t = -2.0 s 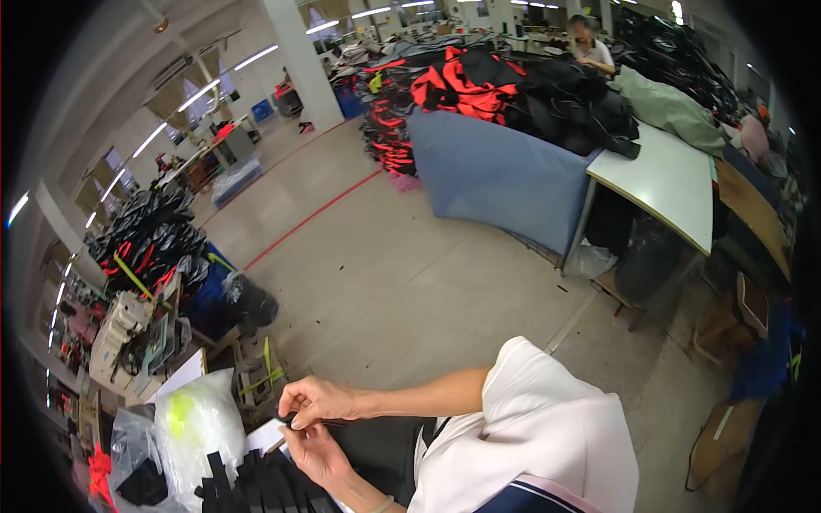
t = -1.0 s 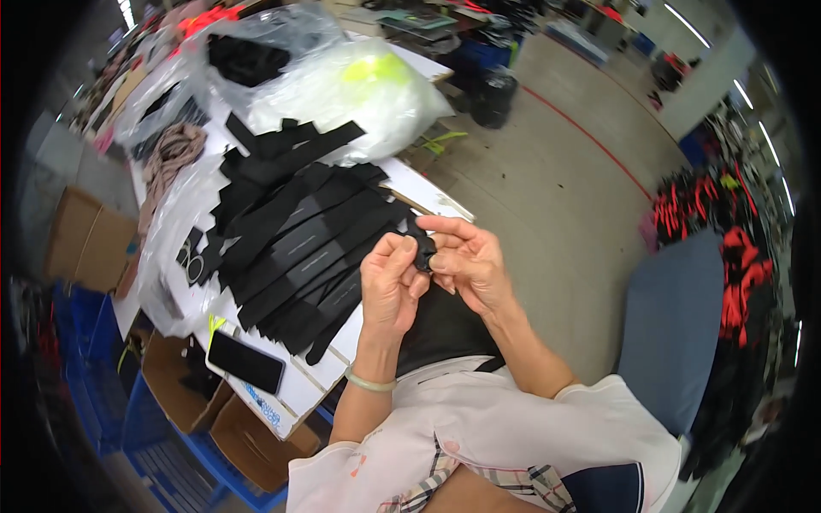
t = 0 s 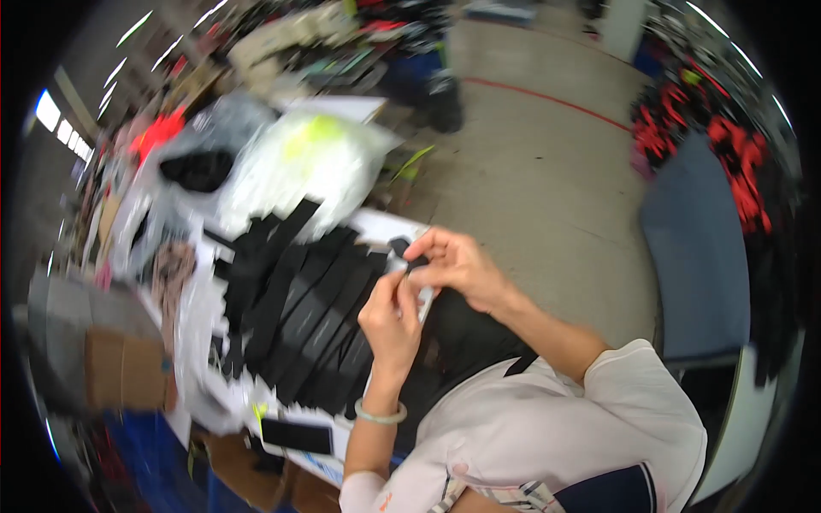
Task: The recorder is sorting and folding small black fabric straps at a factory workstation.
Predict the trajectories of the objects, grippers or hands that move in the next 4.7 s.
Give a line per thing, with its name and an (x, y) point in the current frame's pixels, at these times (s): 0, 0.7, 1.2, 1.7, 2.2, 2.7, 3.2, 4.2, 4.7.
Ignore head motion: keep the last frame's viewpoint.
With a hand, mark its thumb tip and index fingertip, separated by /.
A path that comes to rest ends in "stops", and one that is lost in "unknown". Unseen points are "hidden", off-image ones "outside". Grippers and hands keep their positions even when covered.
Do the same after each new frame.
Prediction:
small black fabric sleeve: (409, 260) (587, 301) (570, 322) (570, 299) (585, 323) (588, 326) (580, 319) (567, 315) (578, 320)
left hand: (406, 283)/(407, 278) (578, 303)/(579, 296) (563, 325)/(566, 319) (561, 322)/(563, 324) (571, 325)/(578, 328) (573, 328)/(579, 331) (567, 322)/(573, 322) (547, 308)/(562, 305) (584, 296)/(593, 287)
right hand: (418, 277)/(414, 258) (592, 314)/(595, 311) (575, 332)/(577, 330) (573, 330)/(576, 331) (591, 334)/(593, 331) (599, 332)/(600, 335) (588, 323)/(590, 324) (571, 327)/(565, 328) (580, 324)/(563, 337)

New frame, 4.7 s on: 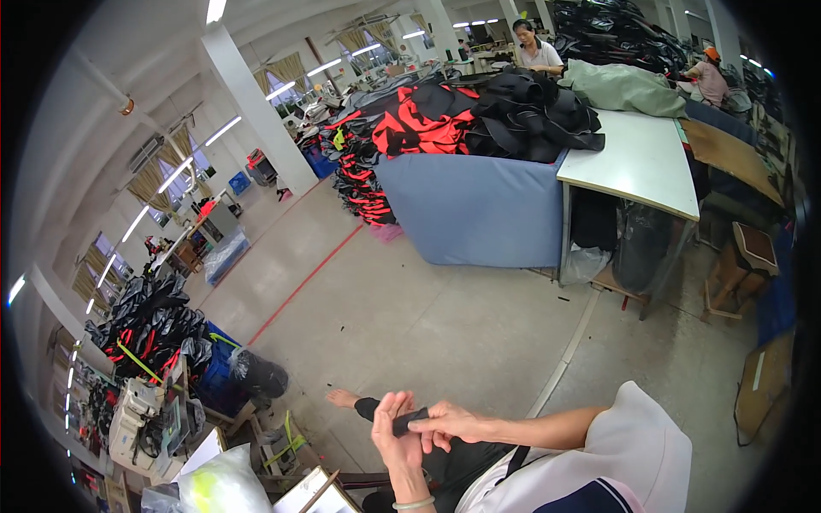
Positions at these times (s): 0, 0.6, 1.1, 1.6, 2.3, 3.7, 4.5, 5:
small black fabric sleeve: (409, 422) (400, 422) (358, 424) (365, 435) (377, 428) (396, 400) (369, 490) (369, 490)
left hand: (385, 413)/(388, 398) (383, 417)/(386, 412) (335, 412)/(352, 426) (358, 413)/(371, 431) (370, 409)/(380, 426) (338, 432)/(346, 430) (330, 470)/(325, 470) (300, 495)/(299, 506)
right hand: (414, 421)/(422, 437) (403, 433)/(419, 460) (370, 434)/(375, 445) (385, 438)/(393, 450) (394, 437)/(394, 443) (404, 427)/(394, 424) (432, 394)/(437, 394) (383, 453)/(383, 453)

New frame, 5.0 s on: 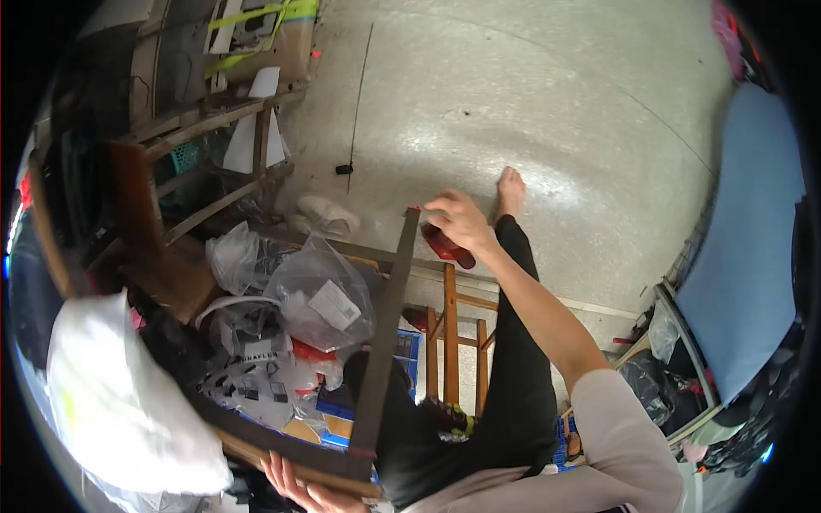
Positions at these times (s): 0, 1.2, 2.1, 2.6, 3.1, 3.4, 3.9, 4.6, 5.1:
small black fabric sleeve: (344, 169) (344, 169) (594, 431) (516, 512) (519, 512) (522, 495) (504, 497) outside (429, 490)
left hand: (315, 473)/(292, 451) (320, 481)/(302, 461) (326, 431)/(291, 425) outside/(533, 510) outside (543, 506)/(549, 494) (511, 512)/(509, 511) outside (412, 510)/(398, 497)
right hand: (443, 219)/(440, 212) (377, 191)/(377, 186) (589, 399)/(593, 383) outside (530, 512)/(533, 510) (529, 501)/(534, 498) (514, 507)/(520, 511) (486, 508)/outside (456, 486)/(437, 495)

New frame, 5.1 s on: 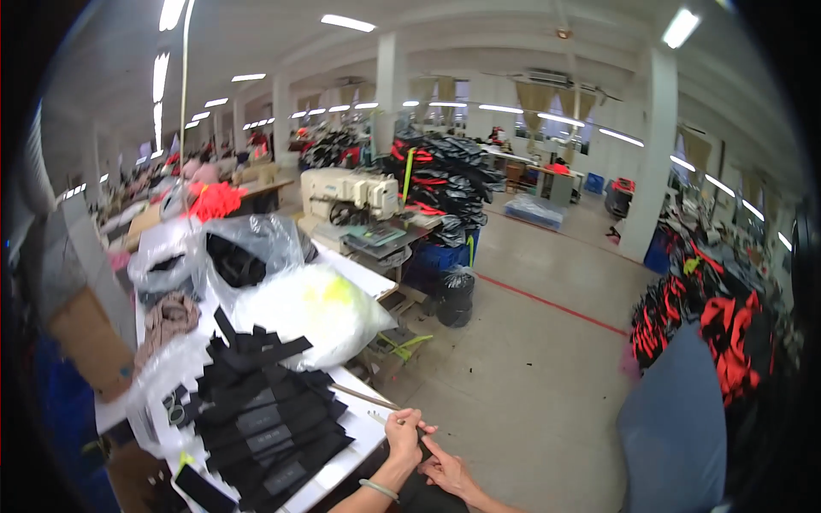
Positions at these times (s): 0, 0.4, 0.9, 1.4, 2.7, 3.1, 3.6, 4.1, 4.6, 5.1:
small black fabric sleeve: (421, 436) (433, 441) (441, 441) (451, 440) hidden (288, 444) (276, 411) (256, 437) (290, 420) (248, 438)
wooden stick: (363, 396) (363, 396) (363, 396) (363, 396) (363, 396) (347, 399) (398, 426) (337, 462) (283, 407) (301, 458)
left hand: (421, 415)/(414, 413) (443, 423)/(437, 417) (435, 416)/(427, 422) (459, 414)/(450, 433) (350, 416)/(353, 438) (278, 421)/(287, 433) (258, 390)/(269, 404) (261, 425)/(278, 450) (293, 426)/(300, 445) (262, 431)/(284, 450)
right hand: (427, 469)/(424, 442) (436, 475)/(440, 449) (415, 460)/(419, 442) (447, 476)/(450, 451) (358, 455)/(351, 445) (356, 411)/(354, 400) (449, 446)/(448, 444) (389, 486)/(382, 480) (336, 472)/(332, 469) (363, 477)/(353, 471)

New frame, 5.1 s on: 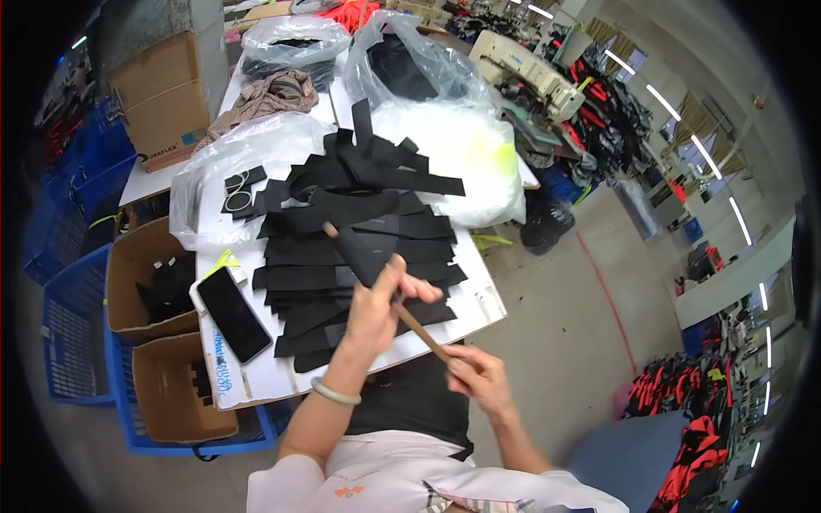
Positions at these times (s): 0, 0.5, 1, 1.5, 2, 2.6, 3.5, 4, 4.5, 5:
small black fabric sleeve: (361, 256) (419, 293) (441, 334) (414, 329) (391, 328) (379, 331) (382, 336) (340, 317) (373, 305) (400, 334)
wooden stick: (395, 305) (470, 294) (478, 293) stops
long black fabric strap: hidden hidden hidden hidden hidden hidden hidden (364, 191) (435, 333) (443, 347)
left hand: (398, 259)/(411, 296) (449, 311)/(458, 326) (459, 360)/(462, 355) (423, 352)/(435, 368) (397, 323)/(408, 332) (354, 317)/(386, 315) (380, 312)/(399, 302) (348, 292)/(365, 283) (401, 295)/(395, 298) (428, 332)/(426, 332)
right hand: (457, 363)/(449, 350) (481, 309)/(480, 300) (446, 329)/(444, 311) (412, 300)/(426, 306) (430, 273)/(415, 290) (415, 327)/(407, 313) (416, 336)/(410, 336) (388, 209)/(387, 197) (486, 376)/(484, 371) (433, 352)/(447, 331)

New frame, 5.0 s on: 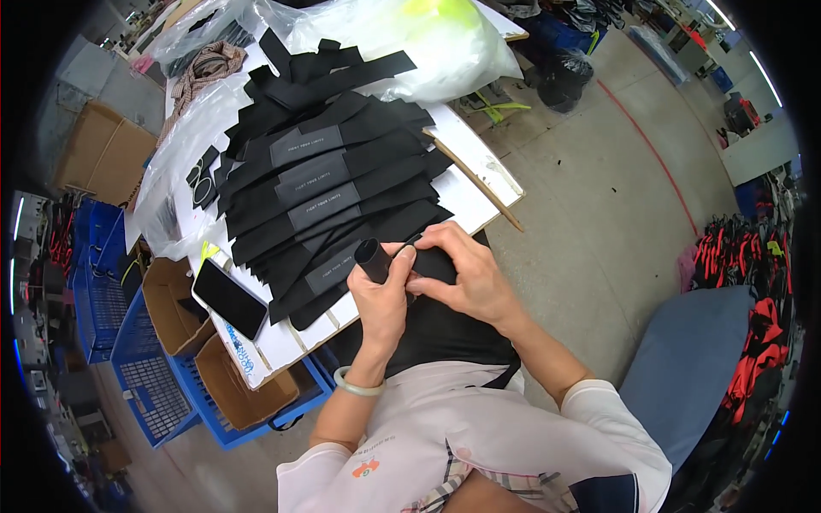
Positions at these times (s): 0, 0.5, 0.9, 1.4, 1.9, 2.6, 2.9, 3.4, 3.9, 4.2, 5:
small black fabric sleeve: (376, 263) (367, 266) (365, 272) (415, 299) (350, 245) (354, 240) (343, 237) (332, 218) (339, 229) (353, 244) (375, 267)
long black fabric strap: (434, 263) (444, 261) (430, 291) (446, 278) (404, 246) (394, 248) (384, 251) hidden hidden hidden (400, 253)
left hand: (409, 251)/(409, 250) (372, 241)/(378, 248) (370, 246)/(373, 250) (442, 320)/(447, 312) (364, 230)/(377, 207) (360, 215)/(371, 222) (359, 210)/(379, 209) (362, 199)/(364, 194) (332, 187)/(346, 210) (362, 208)/(365, 219) (403, 223)/(387, 218)
right hand: (422, 273)/(432, 243) (441, 272)/(442, 261) (444, 300)/(447, 292) (432, 297)/(434, 292) (411, 251)/(409, 249) (408, 260)/(409, 256) (400, 259)/(400, 254) (391, 260)/(397, 245) (397, 273)/(391, 250) (412, 278)/(408, 264) (412, 250)/(430, 253)

